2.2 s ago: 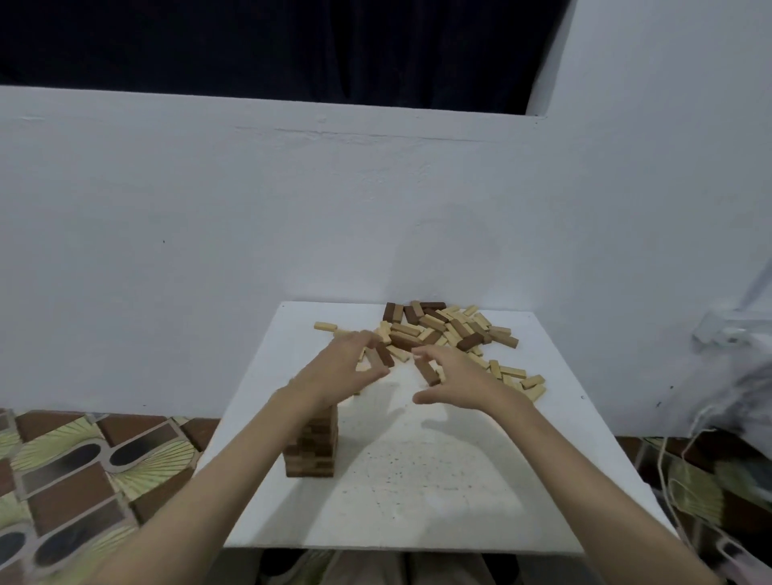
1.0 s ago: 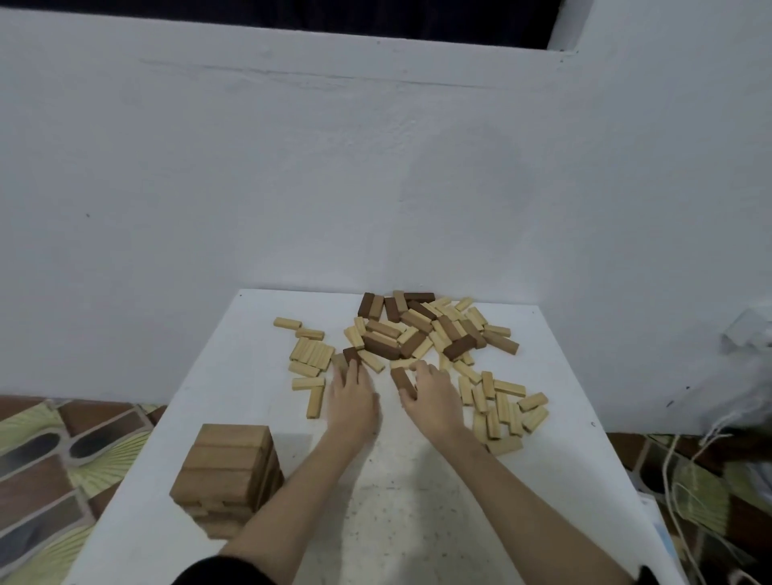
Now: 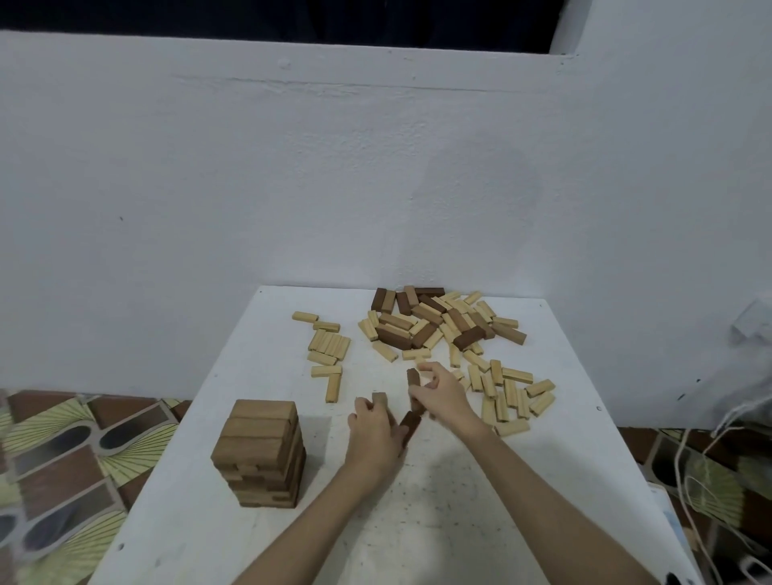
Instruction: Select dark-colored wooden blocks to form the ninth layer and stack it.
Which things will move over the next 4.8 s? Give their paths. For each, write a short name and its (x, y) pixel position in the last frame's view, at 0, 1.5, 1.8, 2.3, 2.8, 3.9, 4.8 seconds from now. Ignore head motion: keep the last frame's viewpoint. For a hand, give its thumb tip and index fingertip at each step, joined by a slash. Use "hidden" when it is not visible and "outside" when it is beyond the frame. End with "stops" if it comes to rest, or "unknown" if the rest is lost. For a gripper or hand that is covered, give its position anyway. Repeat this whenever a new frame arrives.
row of three tan, brown and dark red wooden blocks: (407, 416) (408, 450) (410, 450) (409, 449) (412, 461) stops
left hand: (398, 421)/(388, 405) (408, 484)/(392, 405) (408, 480)/(394, 407) (413, 480)/(403, 405) (417, 495)/(409, 417) (420, 496)/(407, 418) (424, 493)/(406, 414)
right hand: (411, 389)/(414, 366) (419, 485)/(420, 402) (417, 482)/(418, 402) (411, 480)/(412, 398) (415, 492)/(407, 410) (412, 493)/(412, 409) (413, 494)/(417, 408)

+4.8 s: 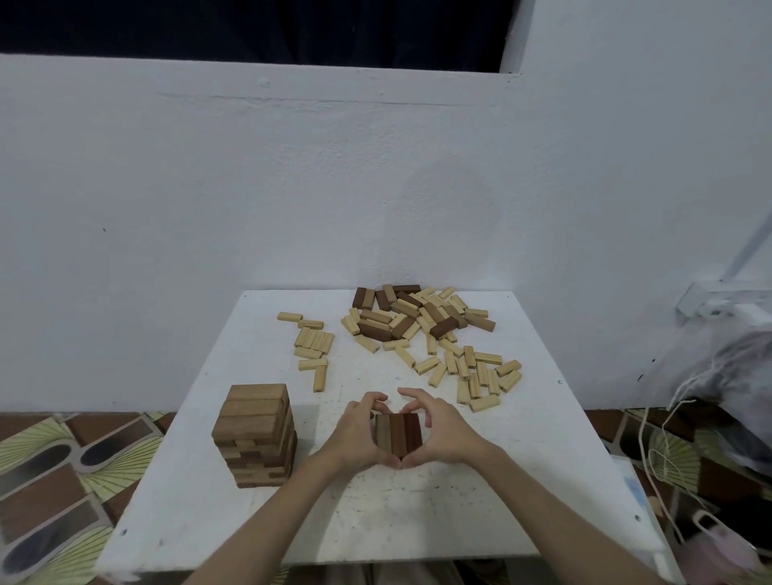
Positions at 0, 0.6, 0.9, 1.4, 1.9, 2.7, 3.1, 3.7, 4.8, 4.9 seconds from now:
row of three tan, brown and dark red wooden blocks: (397, 433) (392, 365) (332, 356) (254, 388) (250, 397) (250, 401) stops
left hand: (407, 463)/(388, 395) (394, 398)/(386, 325) (330, 387)/(330, 311) (242, 428)/(258, 348) (237, 436)/(256, 359) (231, 432)/(250, 347) (235, 444)/(254, 356) (240, 441)/(256, 357) stops
right hand: (397, 464)/(398, 389) (389, 394)/(396, 308) (323, 388)/(340, 292) (243, 417)/(262, 321) (238, 430)/(253, 333) (251, 433)/(266, 328) (240, 443)/(258, 335) (230, 439)/(247, 333) (230, 442)/(246, 340) (229, 443)/(245, 341)

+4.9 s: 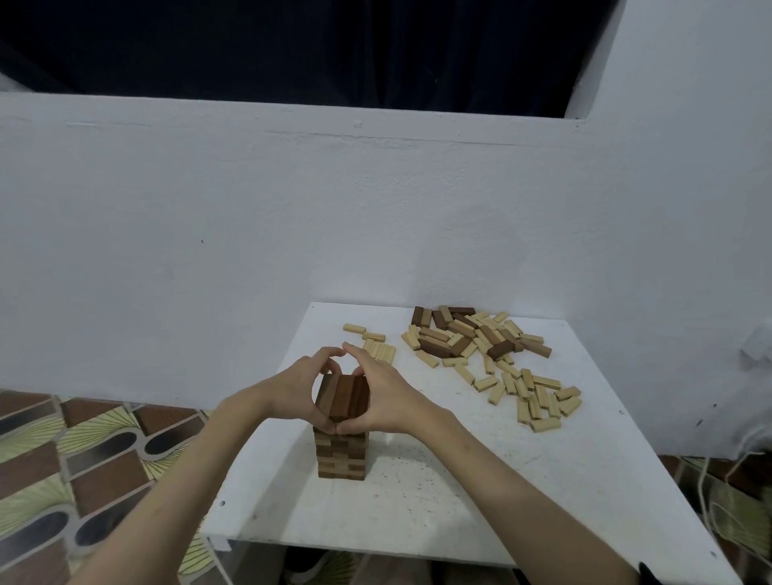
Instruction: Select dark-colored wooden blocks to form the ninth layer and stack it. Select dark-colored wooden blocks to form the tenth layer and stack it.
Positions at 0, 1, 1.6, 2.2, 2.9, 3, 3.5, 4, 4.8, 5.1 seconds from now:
row of three brown wooden blocks: (435, 346) (435, 346) (435, 346) (435, 346) (435, 346) (435, 346) (446, 348) (437, 362) (432, 358) (452, 354)
left hand: (339, 430)/(346, 353) (316, 320)/(299, 353) (333, 327)/(312, 369) (343, 317)/(332, 333) (459, 389)/(464, 383) (454, 376)/(459, 367) (440, 351)/(443, 333) (433, 361)/(429, 352) (420, 333)/(421, 326) (459, 350)/(442, 351)
right hand: (329, 429)/(341, 342) (385, 323)/(392, 348) (373, 324)/(380, 363) (393, 330)/(387, 364) (506, 405)/(499, 407) (504, 397)/(499, 397) (493, 369)/(488, 368) (477, 359)/(474, 350) (478, 347)/(476, 331) (498, 351)/(500, 337)

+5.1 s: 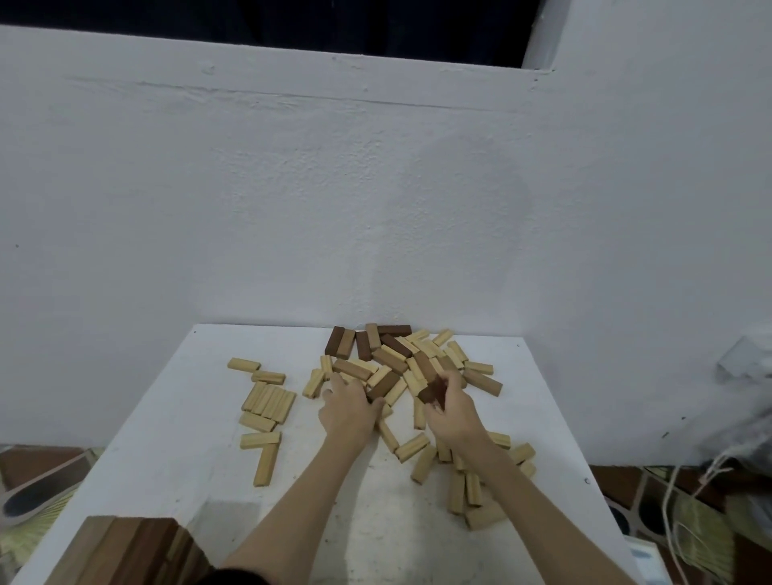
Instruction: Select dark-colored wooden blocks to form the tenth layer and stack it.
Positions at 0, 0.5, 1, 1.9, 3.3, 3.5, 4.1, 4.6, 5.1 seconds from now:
row of three brown wooden blocks: (372, 399) (386, 400) (395, 482) (362, 567) (364, 558) (362, 554) (362, 544) stops
left hand: (381, 394)/(359, 394) (392, 399)/(386, 404) (334, 507)/(340, 469) (365, 541)/(362, 516) outside/(355, 512) outside/(347, 497) outside/(333, 505) outside/(331, 509) (339, 582)/(331, 507)
right hand: (428, 400)/(433, 378) (413, 388)/(420, 409) (419, 476)/(423, 485) (368, 568)/(392, 551) outside/(385, 524) outside/(389, 516) (389, 581)/(402, 508) (392, 567)/(404, 507) (390, 562)/(401, 512)

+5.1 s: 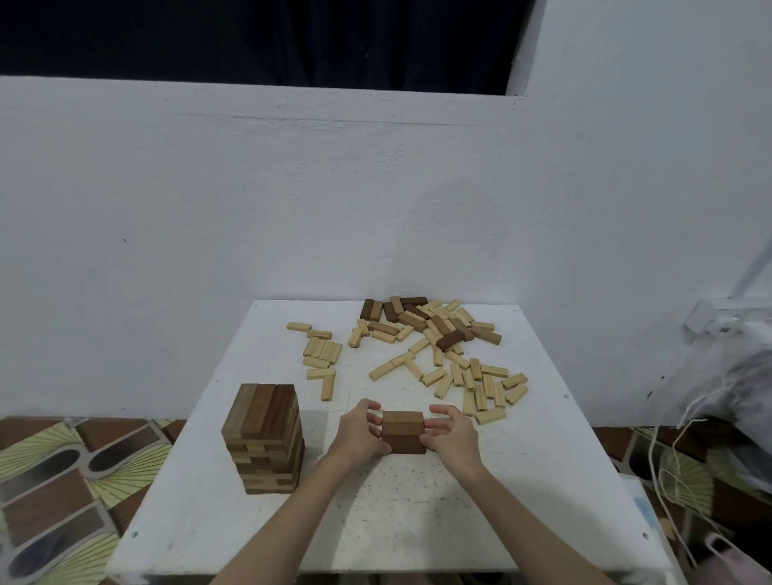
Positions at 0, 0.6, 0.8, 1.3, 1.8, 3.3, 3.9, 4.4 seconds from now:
row of three brown wooden blocks: (403, 432) (403, 430) (404, 430) (403, 430) (402, 431) (319, 361) (261, 395) (262, 400)
left hand: (389, 453)/(379, 411) (388, 451)/(378, 409) (388, 450)/(377, 410) (389, 449)/(378, 409) (393, 450)/(380, 409) (292, 381)/(287, 332) (228, 421)/(226, 364) (232, 427)/(233, 369)
right hand: (424, 441)/(429, 412) (423, 441)/(431, 414) (422, 440)/(430, 415) (422, 439)/(432, 415) (419, 439)/(429, 416) (339, 374)/(356, 345) (274, 405)/(297, 370) (275, 405)/(299, 370)

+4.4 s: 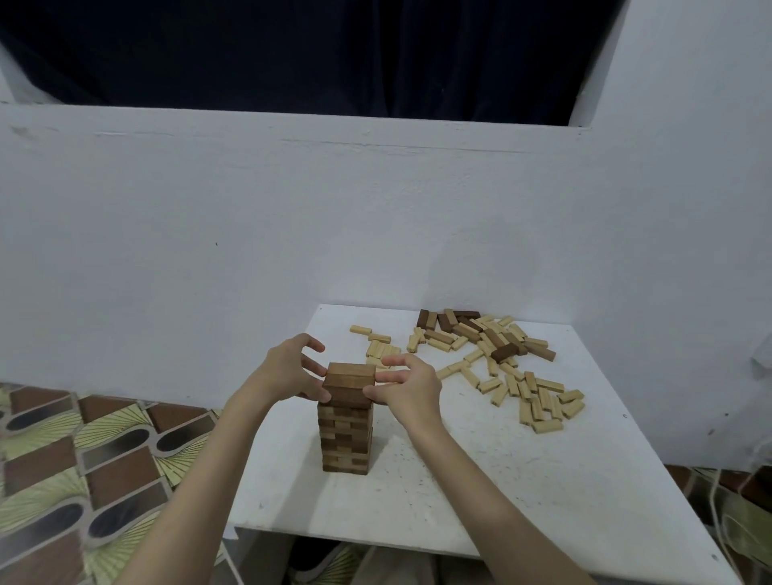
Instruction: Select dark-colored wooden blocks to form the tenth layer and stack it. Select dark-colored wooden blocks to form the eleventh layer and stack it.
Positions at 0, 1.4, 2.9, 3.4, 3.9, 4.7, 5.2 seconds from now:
left hand: (327, 402)/(326, 354) (296, 355)/(328, 358) (353, 422)/(356, 337) (463, 368)/(459, 345) (469, 412)/(466, 395) (415, 326)/(383, 325) (456, 325)/(446, 311)
right hand: (363, 387)/(382, 360) (366, 367)/(368, 363) (357, 423)/(360, 318) (477, 416)/(471, 363) (501, 434)/(499, 415) (506, 339)/(517, 324) (466, 322)/(465, 310)

